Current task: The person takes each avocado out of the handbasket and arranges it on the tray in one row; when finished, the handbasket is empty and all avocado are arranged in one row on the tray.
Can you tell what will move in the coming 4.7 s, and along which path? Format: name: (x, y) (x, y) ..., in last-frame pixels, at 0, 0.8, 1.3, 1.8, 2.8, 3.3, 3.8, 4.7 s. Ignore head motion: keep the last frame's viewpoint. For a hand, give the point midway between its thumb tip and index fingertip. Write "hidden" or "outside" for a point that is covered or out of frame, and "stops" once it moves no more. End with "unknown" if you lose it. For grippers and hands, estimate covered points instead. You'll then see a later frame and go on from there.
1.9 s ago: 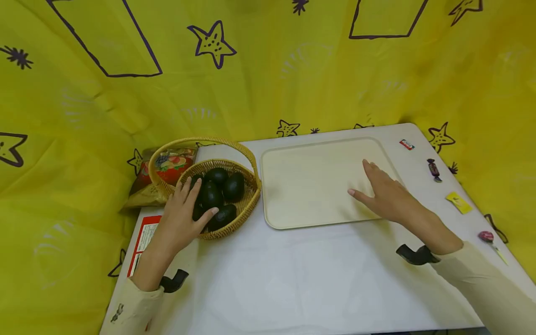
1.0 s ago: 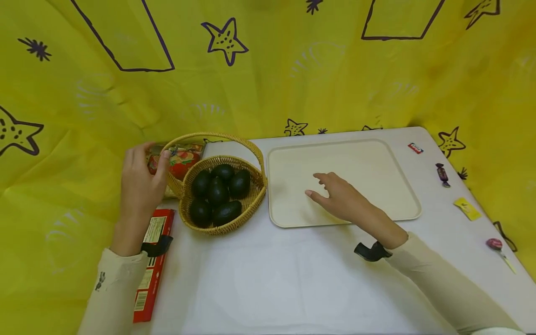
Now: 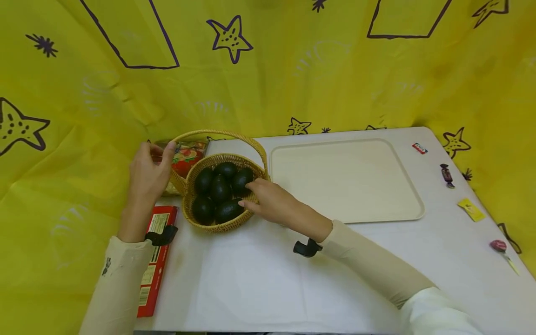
dark green avocado: (242, 181) (238, 183) (236, 184) (236, 185) (236, 186) (236, 184) (237, 189) (284, 189)
right hand: (247, 196) (243, 189) (242, 191) (244, 190) (242, 194) (240, 191) (239, 188) (287, 192)

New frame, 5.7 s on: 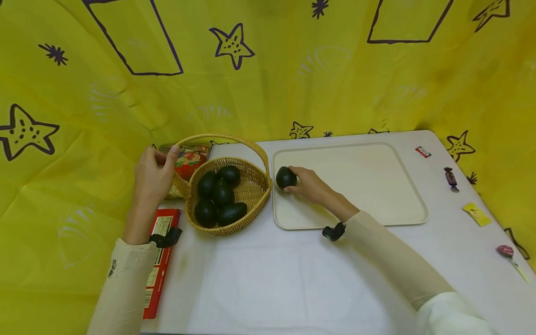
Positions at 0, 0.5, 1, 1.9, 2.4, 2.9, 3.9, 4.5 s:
right hand: (290, 178) (285, 181) (288, 178) (243, 194) (227, 192) (222, 192) (222, 215) (239, 211)

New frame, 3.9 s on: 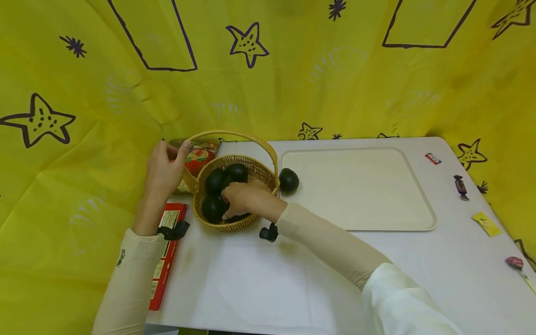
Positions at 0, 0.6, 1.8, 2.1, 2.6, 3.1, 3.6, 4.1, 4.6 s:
dark green avocado: (237, 216) (238, 210) (244, 193) (246, 193) (245, 192) (244, 189) (246, 188) (272, 192) (310, 178)
right hand: (230, 212) (246, 208) (255, 200) (255, 200) (254, 199) (251, 190) (250, 187) (279, 192) (316, 180)

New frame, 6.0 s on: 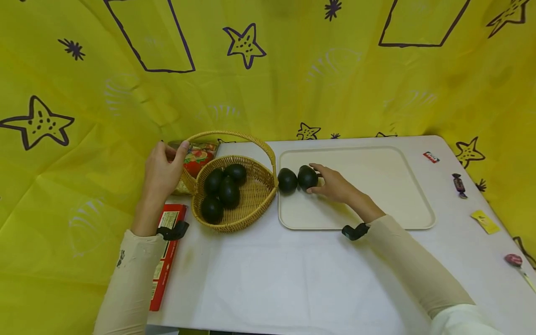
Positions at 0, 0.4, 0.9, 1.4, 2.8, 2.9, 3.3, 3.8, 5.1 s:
right hand: (313, 177) (316, 176) (307, 184) (266, 194) (234, 197) (235, 198) (235, 200) (235, 199) (238, 191)

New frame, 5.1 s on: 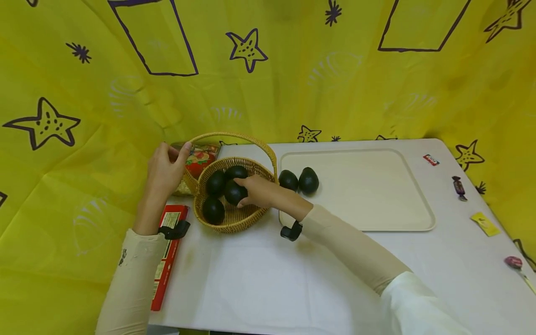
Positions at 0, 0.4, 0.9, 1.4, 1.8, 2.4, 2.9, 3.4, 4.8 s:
dark green avocado: (235, 193) (249, 194) (289, 194) (332, 180) (335, 181) (330, 180) stops
right hand: (239, 192) (255, 194) (297, 196) (339, 182) (340, 180) (335, 181) (337, 182) (339, 181) (242, 190)

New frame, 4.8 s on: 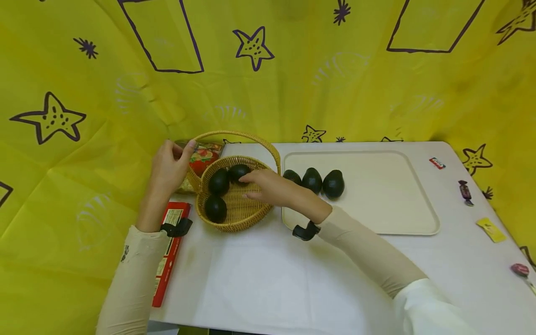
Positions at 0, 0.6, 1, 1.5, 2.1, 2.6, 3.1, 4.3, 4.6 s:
dark green avocado: (240, 174) (240, 174) (232, 173) (234, 175) (235, 177) (236, 177) (235, 178) (253, 186) (276, 190)
right hand: (245, 189) (234, 178) (233, 171) (243, 176) (242, 182) (243, 183) (242, 184) (259, 186) (285, 190)

